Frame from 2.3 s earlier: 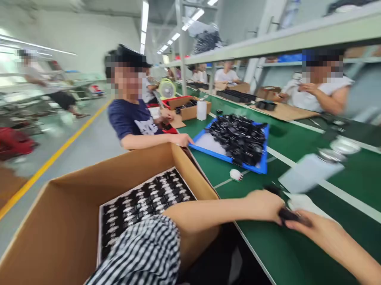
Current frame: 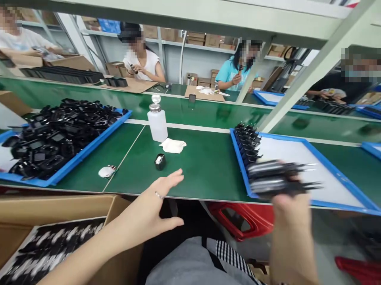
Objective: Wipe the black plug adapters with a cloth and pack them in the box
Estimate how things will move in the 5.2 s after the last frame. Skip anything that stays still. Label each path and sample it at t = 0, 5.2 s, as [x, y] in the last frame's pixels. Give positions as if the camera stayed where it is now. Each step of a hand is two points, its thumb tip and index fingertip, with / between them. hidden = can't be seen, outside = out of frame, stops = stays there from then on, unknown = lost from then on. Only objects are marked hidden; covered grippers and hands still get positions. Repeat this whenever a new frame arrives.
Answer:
right hand: [266, 184]/[267, 157] [172, 113]/[181, 109]

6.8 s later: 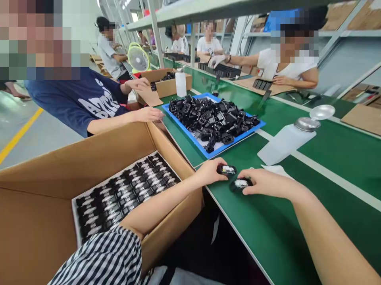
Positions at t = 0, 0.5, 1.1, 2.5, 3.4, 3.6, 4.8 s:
black plug adapter: [240, 184] [237, 179] [235, 182] [235, 182] [237, 188] [232, 186] [236, 185]
large white cloth: [273, 171] [279, 181] [255, 169] [264, 172] [271, 186] [246, 188] [264, 196]
left hand: [227, 180]/[227, 169] [231, 190]/[227, 159] [222, 179]/[228, 167] [224, 180]/[225, 164] [237, 195]/[227, 190] [236, 196]/[227, 189] [199, 154]/[200, 151]
right hand: [242, 190]/[238, 186] [283, 176]/[283, 176] [256, 165]/[255, 162] [265, 164]/[259, 165] [258, 179]/[253, 178] [242, 185]/[235, 181] [269, 127]/[275, 126]

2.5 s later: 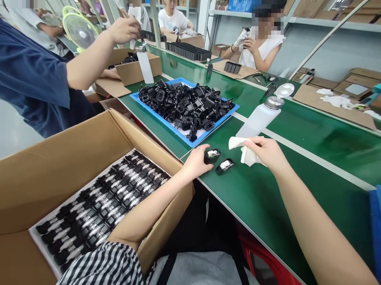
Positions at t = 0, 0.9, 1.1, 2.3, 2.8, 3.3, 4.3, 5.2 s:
black plug adapter: hidden hidden hidden [247, 106] [282, 124] [304, 110] [227, 141] [227, 141]
large white cloth: [244, 150] [251, 162] [231, 169] [244, 166] stops
black pronged adapter cap: hidden hidden hidden [192, 136] [193, 133] [190, 138] [215, 150] [215, 151]
left hand: [210, 164]/[209, 148] [224, 175]/[214, 172] [223, 176]/[214, 171] [183, 143]/[183, 139] [189, 136]/[190, 130] [191, 141]/[194, 133] [214, 154]/[212, 149] [213, 163]/[207, 154]
right hand: [244, 142]/[240, 144] [240, 156]/[236, 156] [228, 165]/[220, 163] [243, 107]/[247, 106] [278, 118]/[283, 118] [266, 127]/[274, 109] [215, 156]/[210, 147] [218, 156]/[217, 152]

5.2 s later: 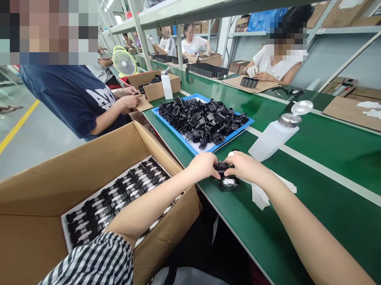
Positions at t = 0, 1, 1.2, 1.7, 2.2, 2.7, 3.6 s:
black plug adapter: [222, 169] [224, 163] stops
black pronged adapter cap: hidden [218, 139] [217, 137] [252, 153] [231, 182] stops
left hand: [219, 178]/[215, 169] [224, 170]/[221, 161] [231, 168]/[230, 161] [230, 168]/[229, 160] [227, 192]/[224, 174] [229, 190]/[229, 179] [229, 191]/[225, 181]
right hand: [226, 171]/[225, 167] [222, 139]/[216, 135] [214, 144]/[217, 138] [254, 146]/[247, 147] [234, 186]/[230, 178] [235, 188]/[232, 178] [237, 189]/[235, 185]

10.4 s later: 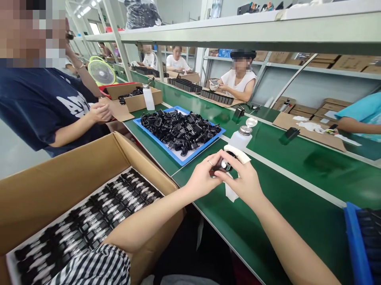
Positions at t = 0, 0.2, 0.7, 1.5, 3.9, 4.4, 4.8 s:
black plug adapter: [225, 164] [225, 165] [223, 164] [207, 174] stops
small white cloth: [238, 154] [237, 156] [227, 150] [227, 169] [234, 171] stops
black pronged adapter cap: hidden hidden hidden hidden [193, 145] [183, 146] [202, 146]
left hand: [222, 175]/[226, 150] [225, 177]/[226, 151] [223, 177]/[224, 151] [208, 183]/[207, 173] [194, 150]/[191, 142] [185, 148]/[184, 148] [203, 149]/[203, 147]
right hand: [218, 170]/[220, 150] [219, 172]/[216, 170] [226, 172]/[230, 151] [228, 163]/[223, 162] [245, 135]/[243, 136] [233, 143]/[236, 141] [233, 150]/[233, 145]

